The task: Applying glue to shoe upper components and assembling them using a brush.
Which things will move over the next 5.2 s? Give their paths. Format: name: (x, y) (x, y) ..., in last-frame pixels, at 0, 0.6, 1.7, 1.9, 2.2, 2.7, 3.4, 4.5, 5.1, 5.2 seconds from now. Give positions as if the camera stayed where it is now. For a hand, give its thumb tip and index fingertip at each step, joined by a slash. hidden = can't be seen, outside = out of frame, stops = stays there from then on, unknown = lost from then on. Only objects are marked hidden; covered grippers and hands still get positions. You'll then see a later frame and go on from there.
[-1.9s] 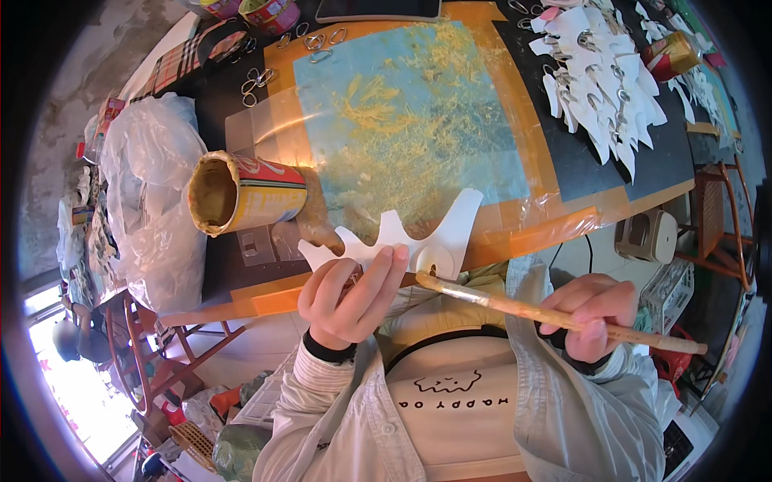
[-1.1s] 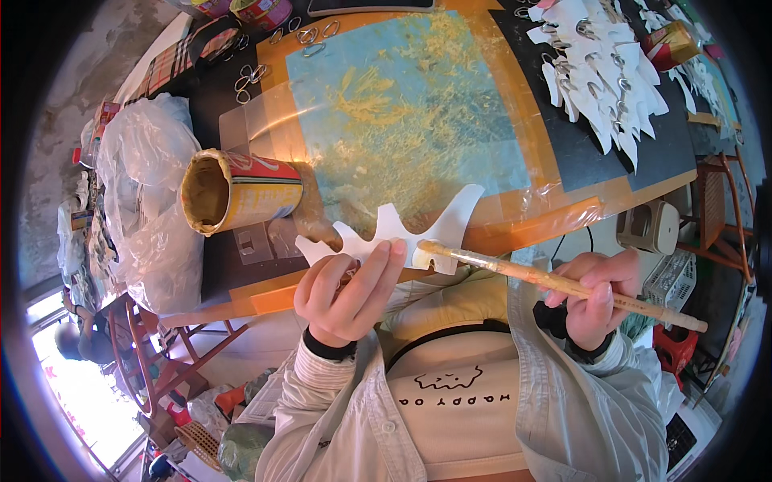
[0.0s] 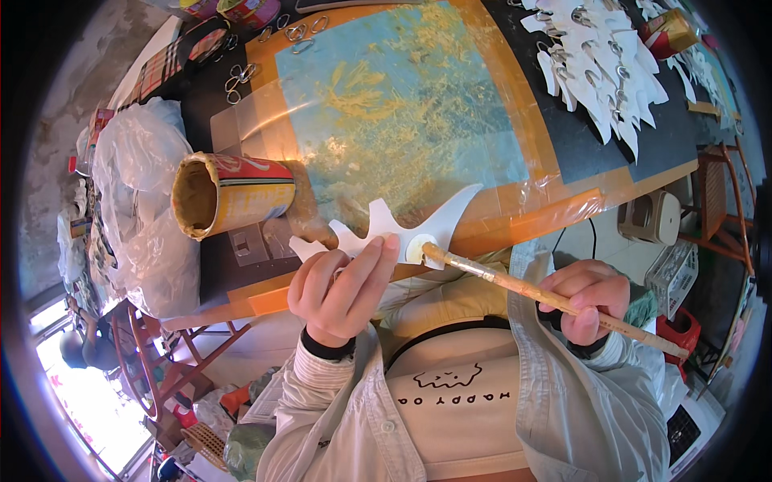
white shoe upper piece with notched edge: (394, 234) (394, 225) (395, 234) (397, 234) (397, 231) (384, 221) (394, 217) stops
wooden-handled glue brush: (557, 301) (601, 262) (57, 162) (50, 175) (77, 127) (533, 250) (562, 308) (545, 295) (552, 271) (549, 267)
left hand: (366, 258)/(387, 239) (370, 248)/(388, 231) (403, 265)/(401, 232) (402, 256)/(407, 230) (405, 248)/(407, 229) (385, 243)/(389, 226) (376, 241)/(388, 224) (374, 242)/(388, 224) stops
right hand: (577, 315)/(577, 294) (708, 268)/(681, 240) (184, 149)/(194, 142) (177, 156)/(189, 146) (84, 64)/(157, 28) (626, 183)/(615, 182) (572, 293)/(574, 278) (574, 307)/(575, 291) (598, 281)/(587, 268) (596, 276)/(586, 263)

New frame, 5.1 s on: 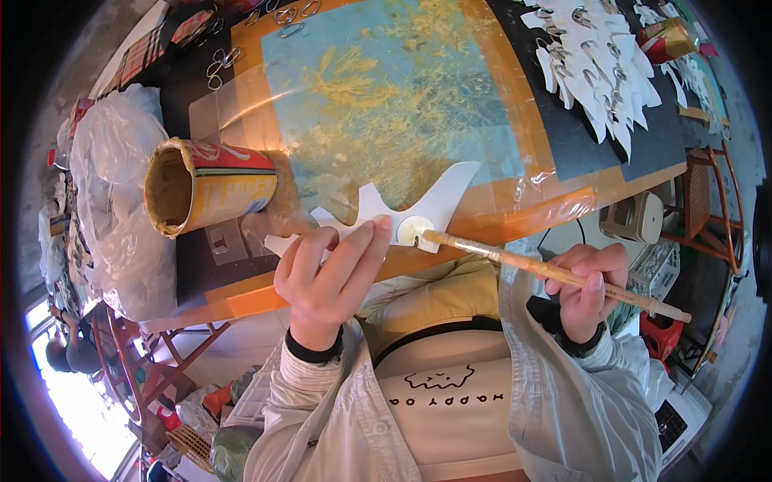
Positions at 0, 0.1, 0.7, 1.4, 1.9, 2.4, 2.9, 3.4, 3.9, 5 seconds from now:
white shoe upper piece with notched edge: (382, 216) (381, 216) (383, 215) (383, 216) (384, 213) (387, 215) (441, 212) (483, 190) (470, 209) (455, 189)
wooden-handled glue brush: (560, 275) (557, 270) (540, 273) (553, 297) (570, 329) (532, 158) (501, 120) stops
left hand: (357, 243)/(377, 221) (358, 244)/(378, 222) (360, 242)/(376, 221) (363, 241)/(375, 223) (363, 238)/(376, 221) (388, 233)/(382, 224) (423, 212)/(425, 220) (479, 241)/(477, 223) (459, 230)/(464, 230) (434, 221)/(444, 209)
right hand: (594, 282)/(581, 268) (592, 277)/(581, 263) (565, 281)/(561, 268) (580, 285)/(567, 281) (577, 306)/(561, 298) (534, 162)/(511, 116) (510, 221)/(503, 171) (489, 227)/(454, 214) (476, 240)/(439, 229) (425, 294)/(415, 249)

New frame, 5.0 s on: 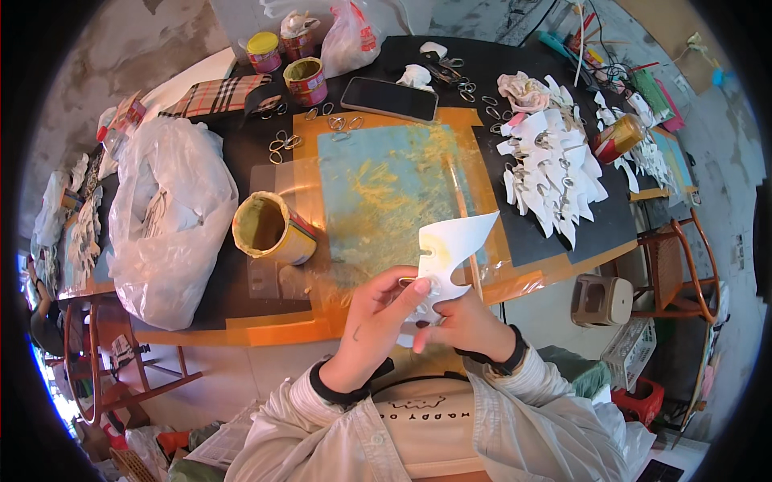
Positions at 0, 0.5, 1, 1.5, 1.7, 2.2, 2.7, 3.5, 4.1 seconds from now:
white shoe upper piece with notched edge: (438, 268) (428, 324) (421, 304) (409, 296) (404, 302) (398, 300) stops
left hand: (424, 284)/(430, 280) (396, 350)/(396, 339) (391, 315)/(392, 311) (388, 307)/(386, 307) (383, 309)/(376, 306) (378, 307)/(374, 305) stops
right hand: (413, 338)/(408, 309) (572, 252)/(546, 282) (540, 231)/(514, 270) (544, 232)/(537, 254) (543, 234)/(539, 259) (536, 244)/(525, 256) (558, 241)/(542, 265) (559, 240)/(553, 260) (563, 229)/(548, 253)

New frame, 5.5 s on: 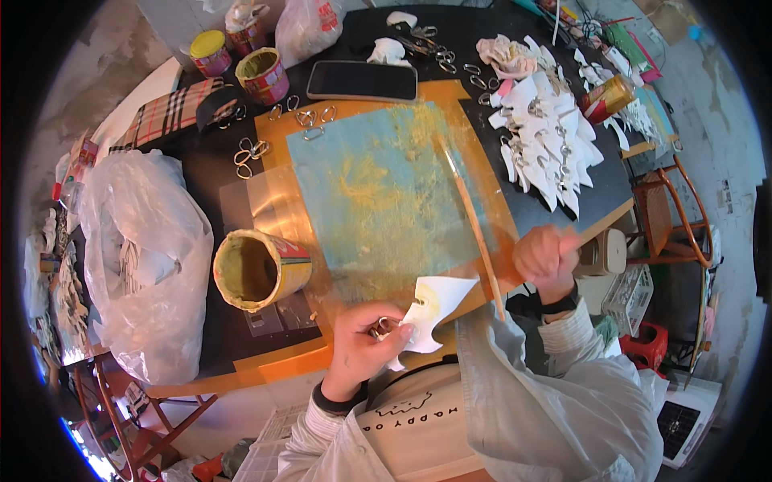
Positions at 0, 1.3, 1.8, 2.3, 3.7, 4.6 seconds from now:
white shoe upper piece with notched edge: (427, 312) (448, 336) (488, 382) (445, 350) (435, 339) (435, 328)
oval metal ring: (478, 82) (470, 77) (464, 109) (505, 284) (442, 325) (442, 323)
left hand: (409, 326)/(403, 323) (428, 359)/(417, 354) (456, 412)/(446, 398) (434, 359)/(420, 353) (438, 360)/(417, 344) (435, 347)/(409, 343)
right hand: (578, 236)/(556, 267) (481, 82)/(480, 77) (475, 100)/(471, 93) (505, 260)/(490, 250) (465, 337)/(463, 314) (453, 328)/(449, 290)

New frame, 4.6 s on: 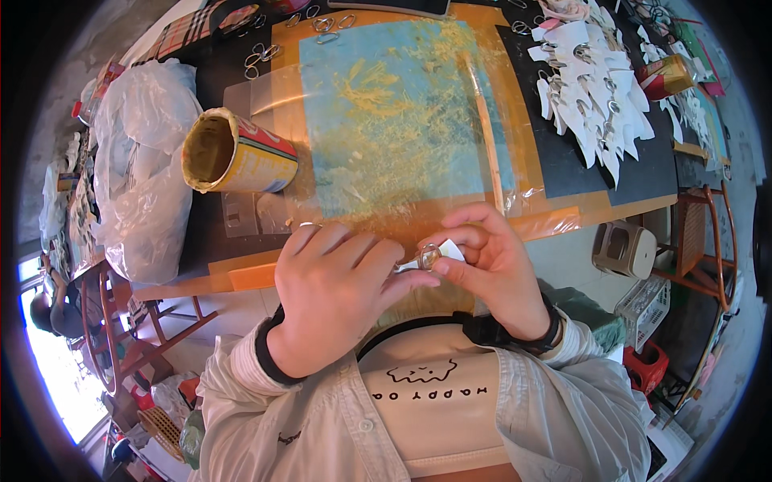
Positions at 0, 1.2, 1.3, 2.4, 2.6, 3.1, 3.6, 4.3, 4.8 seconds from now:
white shoe upper piece with notched edge: (420, 260) (411, 260) (410, 276) (417, 272) (419, 271) (428, 261) (439, 250) (431, 246) (449, 225)
oval metal ring: (428, 255) (430, 243) (432, 237) (432, 238) (430, 236) (439, 234) (452, 223) (428, 207) (445, 205)
left hand: (415, 284)/(383, 270) (426, 258)/(413, 259) (422, 252)/(409, 254) (423, 232)/(416, 246) (425, 237)/(417, 248) (432, 239)/(430, 247) (437, 217)/(438, 218) (430, 218)/(429, 210) (438, 217)/(436, 206)
right hand: (441, 266)/(446, 219) (453, 252)/(447, 243) (450, 249)/(448, 244) (438, 262)/(463, 239) (438, 257)/(462, 239) (466, 248)/(455, 244) (447, 257)/(450, 245) (448, 240)/(461, 207) (475, 207)/(475, 198)

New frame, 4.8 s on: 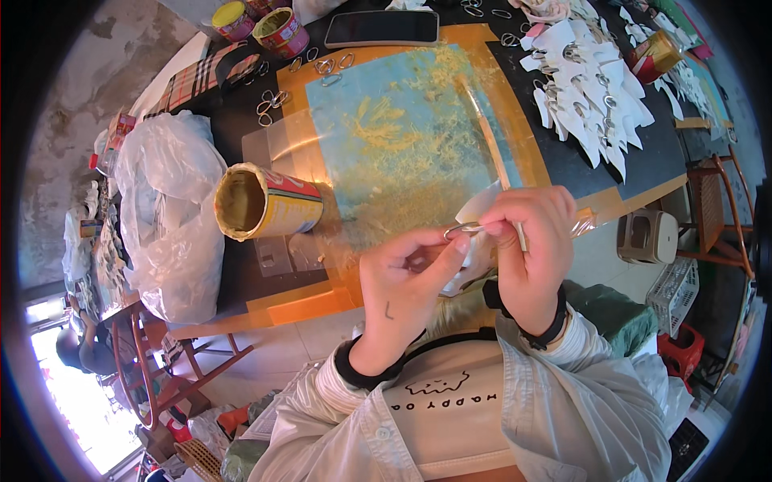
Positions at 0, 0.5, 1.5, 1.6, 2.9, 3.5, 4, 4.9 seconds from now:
white shoe upper piece with notched edge: (468, 247) (451, 270) (453, 239) (452, 238) (469, 253) (463, 242) (454, 237) (463, 217)
oval metal ring: (462, 229) (442, 233) (416, 230) (416, 232) hidden hidden hidden hidden
left hand: (457, 241)/(454, 230) (442, 240)/(442, 223) (436, 228)/(435, 222) (430, 225)/(430, 220) (442, 270)/(427, 273) (434, 263)/(426, 266) (436, 258)/(427, 258) (435, 240)/(432, 249)
right hand: (490, 227)/(488, 220) (469, 247)/(476, 237) (463, 237)/(484, 162) (464, 242)/(473, 169) (450, 293)/(437, 268) (446, 296)/(437, 253) (438, 288)/(433, 259) (463, 248)/(446, 236)

